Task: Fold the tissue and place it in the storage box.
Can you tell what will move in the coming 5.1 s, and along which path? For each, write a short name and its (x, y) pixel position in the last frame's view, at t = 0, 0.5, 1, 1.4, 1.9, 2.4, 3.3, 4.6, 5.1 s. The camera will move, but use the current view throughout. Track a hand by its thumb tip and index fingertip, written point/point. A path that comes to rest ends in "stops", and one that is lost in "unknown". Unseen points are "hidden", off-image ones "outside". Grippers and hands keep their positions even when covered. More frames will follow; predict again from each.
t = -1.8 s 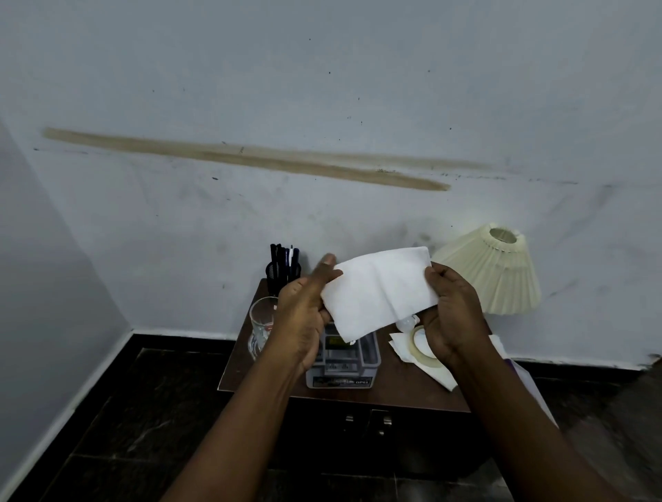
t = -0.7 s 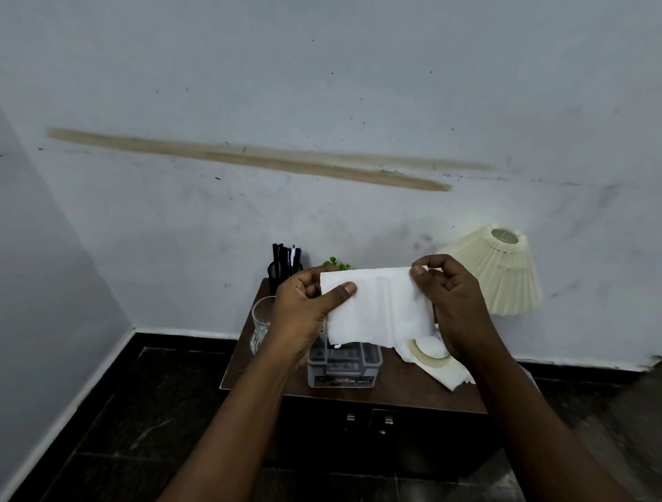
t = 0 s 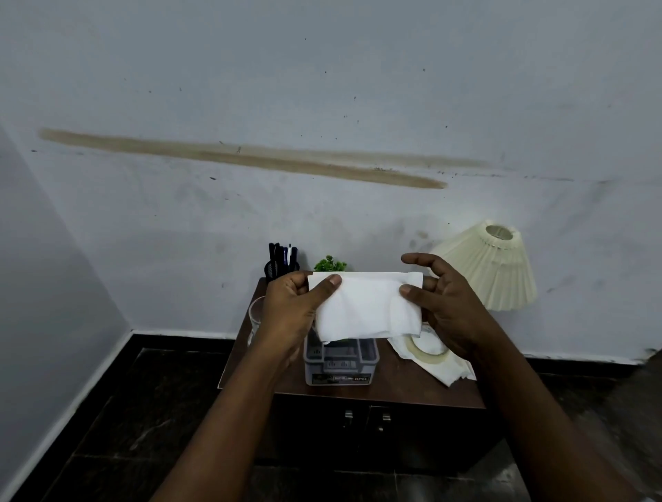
white paper tissue: (366, 305) (380, 345) (376, 300) (372, 305) (379, 310) (382, 307) (375, 304) (343, 304) (339, 308)
left hand: (338, 279)/(334, 277) (359, 298)/(353, 295) (338, 264)/(349, 279) (359, 296)/(354, 289) (352, 298)/(357, 291) (346, 288)/(362, 287) (339, 285)/(354, 282) (316, 301)/(314, 292) (330, 315)/(327, 302)
right hand: (401, 289)/(403, 258) (397, 291)/(374, 317) (382, 287)/(373, 290) (384, 282)/(374, 274) (403, 296)/(394, 295) (409, 291)/(395, 294) (398, 306)/(393, 305) (353, 298)/(349, 294) (346, 298)/(344, 292)

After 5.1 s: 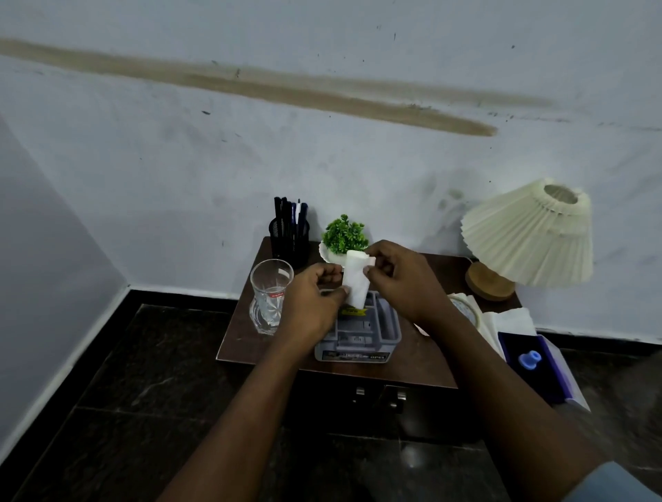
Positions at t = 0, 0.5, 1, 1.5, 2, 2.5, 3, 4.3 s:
white paper tissue: (357, 278) (356, 273) (367, 274) (416, 272) (395, 287) (400, 298) (388, 305) (390, 315)
left hand: (346, 285)/(343, 271) (347, 287)/(359, 271) (360, 272)/(356, 262) (354, 274)/(348, 254) (372, 280)/(376, 277) (383, 266)/(388, 274) (370, 264)/(376, 272) (447, 325)/(465, 314)
right hand: (367, 268)/(365, 260) (360, 266)/(358, 256) (378, 266)/(379, 262) (429, 264)/(433, 271) (402, 291)/(412, 294) (399, 295)/(403, 300) (385, 317)/(403, 320) (460, 333)/(459, 317)

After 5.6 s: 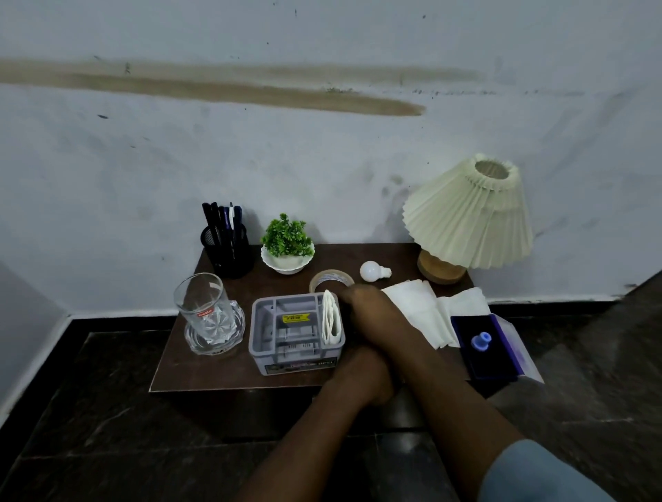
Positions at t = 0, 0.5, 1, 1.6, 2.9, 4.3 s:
long white paper tissue: (419, 311) (391, 312) (390, 296) (396, 278) (299, 292) (318, 273)
small folded white tissue: (465, 304) (465, 304) (465, 304) (465, 304) (397, 279) (377, 367)
right hand: (354, 305)/(331, 297) (391, 338)/(397, 304) (403, 299)/(397, 297) (385, 272)/(381, 277) (401, 299)/(399, 304) (383, 245)/(367, 236)

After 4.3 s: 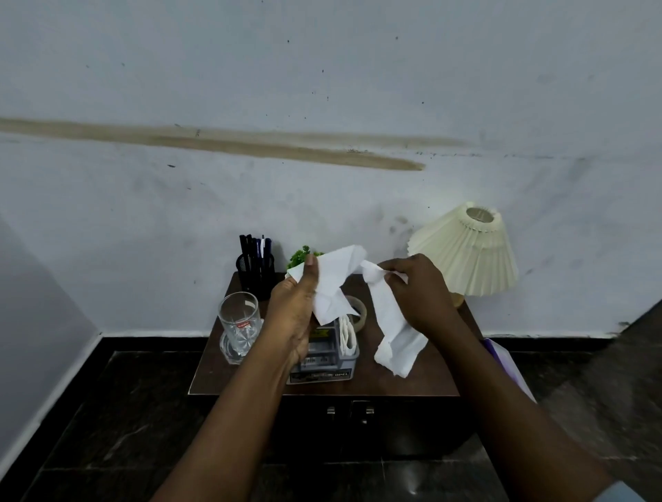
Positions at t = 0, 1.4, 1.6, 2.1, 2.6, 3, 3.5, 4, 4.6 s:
long white paper tissue: (357, 277) (373, 295) (388, 288) (389, 302) (370, 324) (373, 310) (371, 313) (376, 316) (377, 328)
left hand: (318, 257)/(329, 268) (334, 285)/(342, 282) (323, 291)/(337, 285) (345, 290)/(352, 279) (346, 280)/(350, 281) (332, 264)/(346, 271) (348, 268)/(350, 273) (346, 277)/(355, 275) (357, 287)/(358, 278)
right hand: (392, 272)/(379, 264) (375, 261)/(369, 269) (402, 257)/(397, 247) (418, 278)/(408, 277) (379, 271)/(377, 262) (383, 264)/(378, 264) (373, 273)/(371, 273) (385, 258)/(374, 263) (384, 267)/(382, 271)

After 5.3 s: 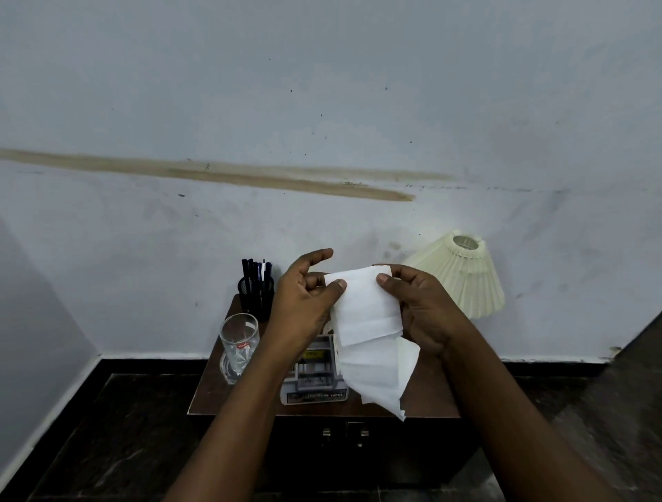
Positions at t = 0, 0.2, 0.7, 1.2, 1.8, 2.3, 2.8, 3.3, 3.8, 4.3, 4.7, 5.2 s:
long white paper tissue: (368, 333) (366, 334) (353, 317) (347, 326) (359, 318) (359, 315) (350, 319) (367, 308) (362, 301) (358, 295) (362, 301) (321, 291)
small folded white tissue: (407, 361) (407, 361) (407, 361) (407, 361) (407, 361) (407, 361) (407, 361) (407, 361) (407, 361) (407, 361) (407, 361) (390, 369)
left hand: (340, 281)/(331, 250) (337, 274)/(323, 239) (350, 300)/(330, 261) (343, 294)/(348, 278) (339, 288)/(343, 286) (354, 302)/(354, 285) (332, 279)/(326, 261) (319, 289)/(335, 258) (354, 304)/(356, 292) (348, 290)/(347, 283) (349, 306)/(346, 290) (310, 294)/(305, 280)
right hand: (375, 277)/(369, 270) (372, 290)/(363, 284) (377, 263)/(374, 260) (372, 297)/(363, 268) (395, 288)/(369, 288) (388, 274)/(378, 251) (361, 306)/(354, 294) (390, 285)/(379, 279) (396, 264)/(383, 251) (372, 292)/(365, 287) (378, 283)/(368, 287) (389, 369)/(396, 348)

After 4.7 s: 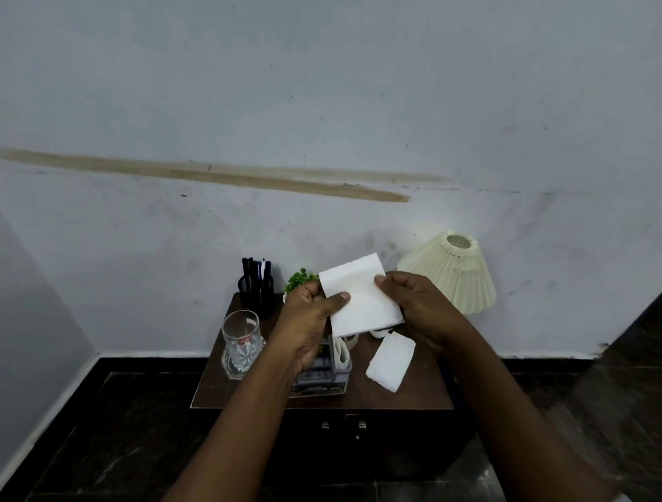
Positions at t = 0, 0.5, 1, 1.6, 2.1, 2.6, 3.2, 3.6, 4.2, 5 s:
long white paper tissue: (360, 295) (321, 286) (318, 297) (313, 314) (305, 311) (300, 308) (301, 312) (304, 316) (312, 321) (304, 310)
left hand: (348, 300)/(345, 284) (311, 289)/(305, 276) (308, 297)/(304, 283) (290, 318)/(290, 301) (264, 303)/(277, 316) (282, 320)/(279, 310) (278, 307)/(289, 318) (284, 311)/(298, 321) (291, 311)/(306, 325) (292, 312)/(291, 308)
right hand: (375, 277)/(366, 282) (386, 362)/(392, 342) (375, 302)/(375, 315) (330, 306)/(326, 299) (327, 310)/(318, 304) (321, 284)/(313, 276) (316, 293)/(307, 288) (317, 318)/(306, 294) (317, 308)/(310, 305) (311, 299)/(308, 297)

